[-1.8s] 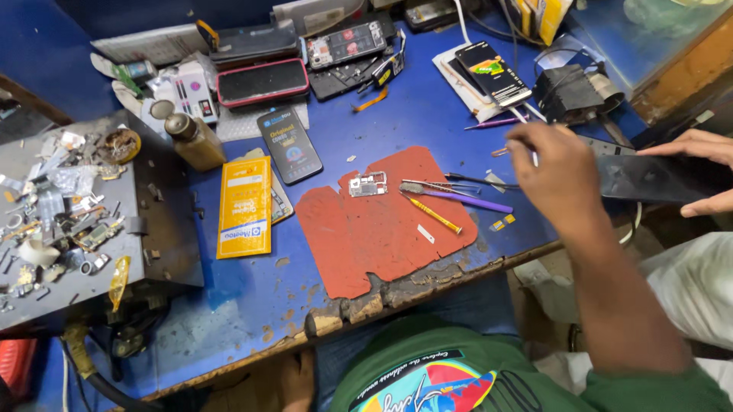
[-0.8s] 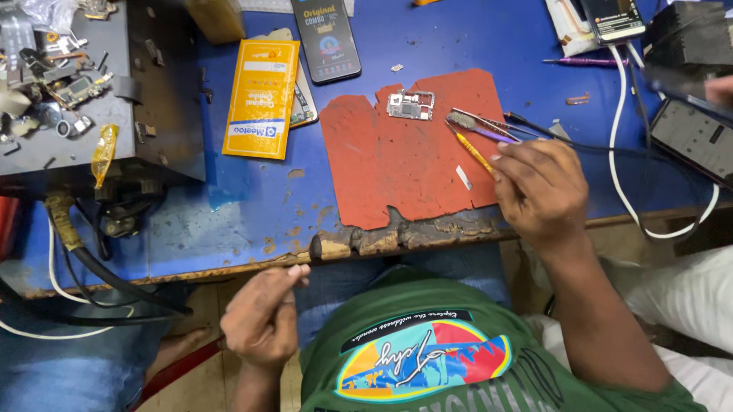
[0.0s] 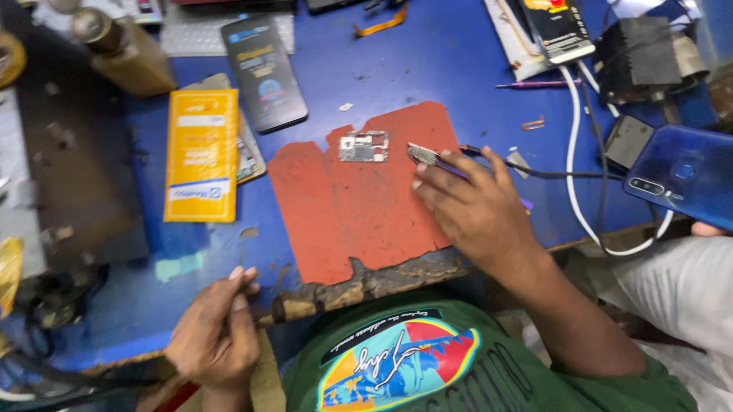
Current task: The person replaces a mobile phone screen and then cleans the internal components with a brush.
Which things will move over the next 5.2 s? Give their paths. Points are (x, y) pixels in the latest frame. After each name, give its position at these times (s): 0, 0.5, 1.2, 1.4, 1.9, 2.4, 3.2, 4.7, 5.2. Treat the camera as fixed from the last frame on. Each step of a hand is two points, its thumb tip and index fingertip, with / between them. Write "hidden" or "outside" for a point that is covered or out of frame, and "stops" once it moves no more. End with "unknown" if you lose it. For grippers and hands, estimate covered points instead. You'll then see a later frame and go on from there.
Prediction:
black smartphone with printed Meetoo screen film: (263, 73) (263, 73) (263, 73) (263, 73) (263, 73) (263, 73) (263, 73) (346, 168) (349, 172)
purple toothbrush: (456, 172) (519, 141) stops
gold precision screwdriver: (451, 168) (482, 138) (479, 144) stops
metal tweezers: (435, 156) (471, 127) stops
left hand: (233, 287)/(235, 268) (231, 292)/(232, 270) (215, 293)/(217, 274) (213, 299)/(215, 281) (243, 360)/(230, 343) (279, 312)/(254, 295) (266, 245)/(259, 217) (308, 186)/(313, 182) (311, 190)/(319, 180)
right hand: (431, 211)/(417, 189) (467, 173)/(461, 160) (461, 215)/(451, 217) (448, 216)/(440, 215) (438, 224)/(425, 220) (436, 227)/(426, 225) (347, 150)/(334, 135) (372, 144)/(378, 125) (368, 158)/(370, 151)

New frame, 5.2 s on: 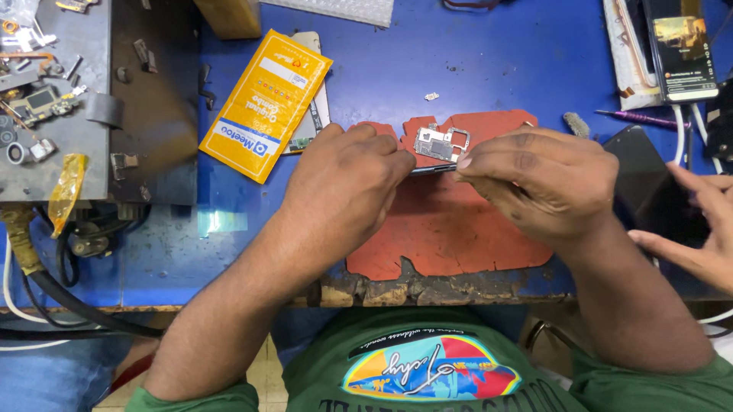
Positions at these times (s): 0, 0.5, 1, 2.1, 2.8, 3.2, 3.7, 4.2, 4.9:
black smartphone with printed Meetoo screen film: (421, 171) (419, 172) (423, 161) (411, 129) (365, 146) (383, 189) (435, 92) (438, 98) (440, 102)
left hand: (391, 182)/(401, 174) (391, 183)/(404, 174) (398, 173)/(403, 159) (381, 100)/(380, 85) (496, 263)/(541, 177) (352, 72)/outside (409, 110)/(414, 73) (413, 111)/(427, 86) (403, 107)/(431, 86)
right hand: (462, 164)/(470, 159) (442, 181)/(455, 165) (491, 125)/(499, 100) (433, 169)/(425, 150) (450, 152)/(406, 150) (432, 220)/(397, 178) (458, 158)/(451, 85) (453, 173)/(452, 81) (452, 177)/(449, 86)

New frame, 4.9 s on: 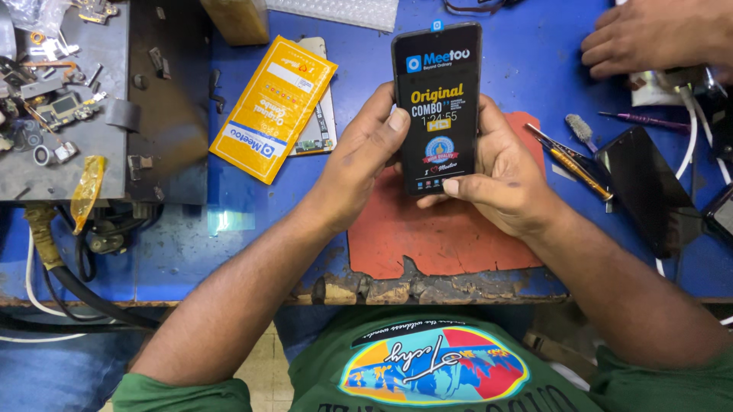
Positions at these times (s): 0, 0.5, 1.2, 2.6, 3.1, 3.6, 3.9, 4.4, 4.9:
black smartphone with printed Meetoo screen film: (436, 109) (439, 116) (430, 115) (430, 116) (406, 141) (434, 114) (428, 105) (421, 106) (424, 118)
left hand: (399, 114)/(427, 94) (417, 141)/(431, 94) (402, 128)/(423, 95) (399, 131)/(422, 100) (385, 100)/(379, 109) (417, 150)/(415, 96) (406, 133)/(413, 94) (395, 126)/(406, 95) (396, 128)/(411, 97)
right hand: (450, 182)/(445, 93) (467, 135)/(437, 109) (448, 188)/(441, 103) (456, 173)/(437, 109) (438, 203)/(416, 134) (452, 181)/(440, 112) (443, 174)/(448, 96) (467, 157)/(450, 91) (447, 190)/(443, 107)

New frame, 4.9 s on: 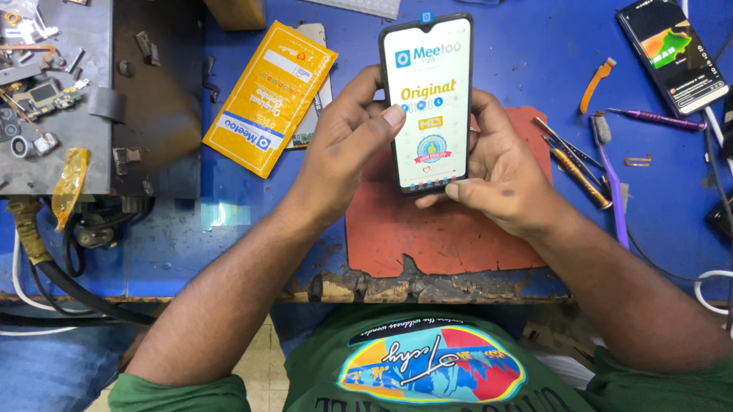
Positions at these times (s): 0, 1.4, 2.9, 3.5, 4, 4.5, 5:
left hand: (397, 115)/(414, 82) (411, 138)/(425, 90) (429, 152)/(422, 89) (428, 161)/(422, 88) (423, 167)/(420, 84) (413, 166)/(415, 76) (411, 168)/(415, 75)
right hand: (449, 181)/(447, 93) (475, 131)/(450, 113) (459, 150)/(448, 104) (462, 138)/(446, 105) (454, 149)/(443, 100) (465, 175)/(444, 93) (462, 177)/(446, 91)

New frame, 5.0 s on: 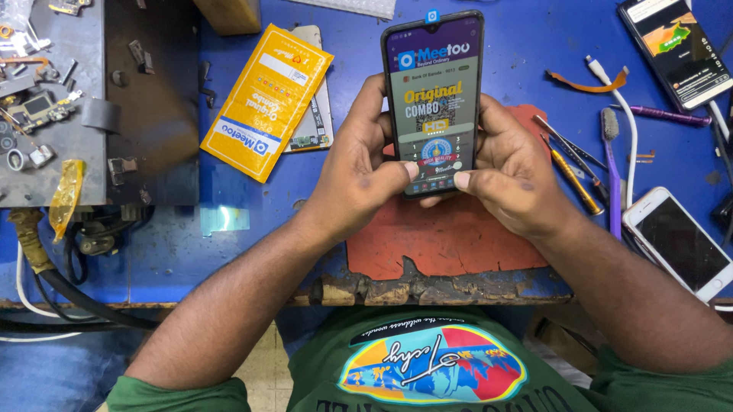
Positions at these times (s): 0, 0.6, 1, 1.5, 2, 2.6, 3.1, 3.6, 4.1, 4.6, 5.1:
black smartphone with printed Meetoo screen film: (433, 104) (439, 103) (437, 103) (436, 104) (435, 104) (435, 103) (436, 102) (435, 105) (453, 115) (448, 114) (442, 110)
left hand: (411, 169)/(414, 77) (414, 176)/(418, 77) (412, 176)/(415, 75) (412, 176)/(415, 76) (410, 177)/(413, 77) (409, 176)/(414, 78) (408, 176)/(414, 76) (414, 170)/(416, 78) (438, 151)/(435, 111) (438, 148)/(435, 102) (434, 155)/(427, 100)
right hand: (463, 178)/(446, 92) (444, 164)/(449, 90) (442, 164)/(447, 90) (443, 166)/(446, 92) (458, 171)/(445, 96) (457, 176)/(448, 92) (453, 178)/(450, 88) (452, 173)/(450, 92) (460, 147)/(449, 105) (468, 133)/(442, 112) (462, 138)/(445, 97)

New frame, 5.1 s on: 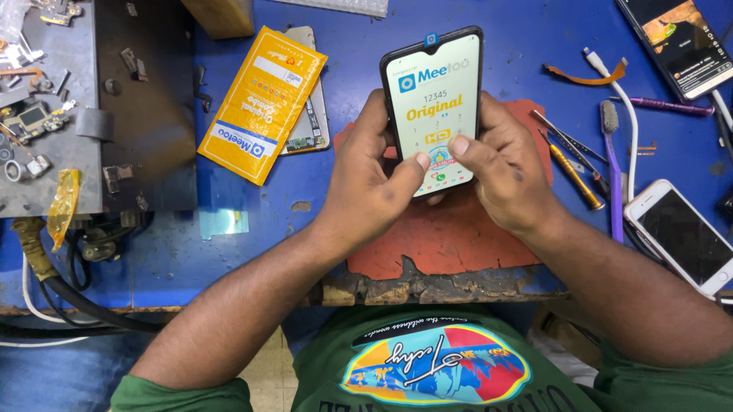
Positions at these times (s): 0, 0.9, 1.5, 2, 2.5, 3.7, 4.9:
black smartphone with printed Meetoo screen film: (434, 112) (430, 108) (417, 99) (420, 100) (391, 128) (388, 137) (384, 143)
left hand: (427, 157)/(419, 102) (416, 166)/(410, 82) (401, 154)/(400, 72) (401, 144)/(403, 77) (301, 82)/(416, 69) (286, 78)/(410, 72) (286, 83)/(406, 64)
right hand: (454, 140)/(436, 98) (452, 155)/(441, 98) (452, 182)/(449, 75) (453, 176)/(451, 78) (431, 183)/(412, 139) (429, 205)/(401, 160) (421, 203)/(397, 167)

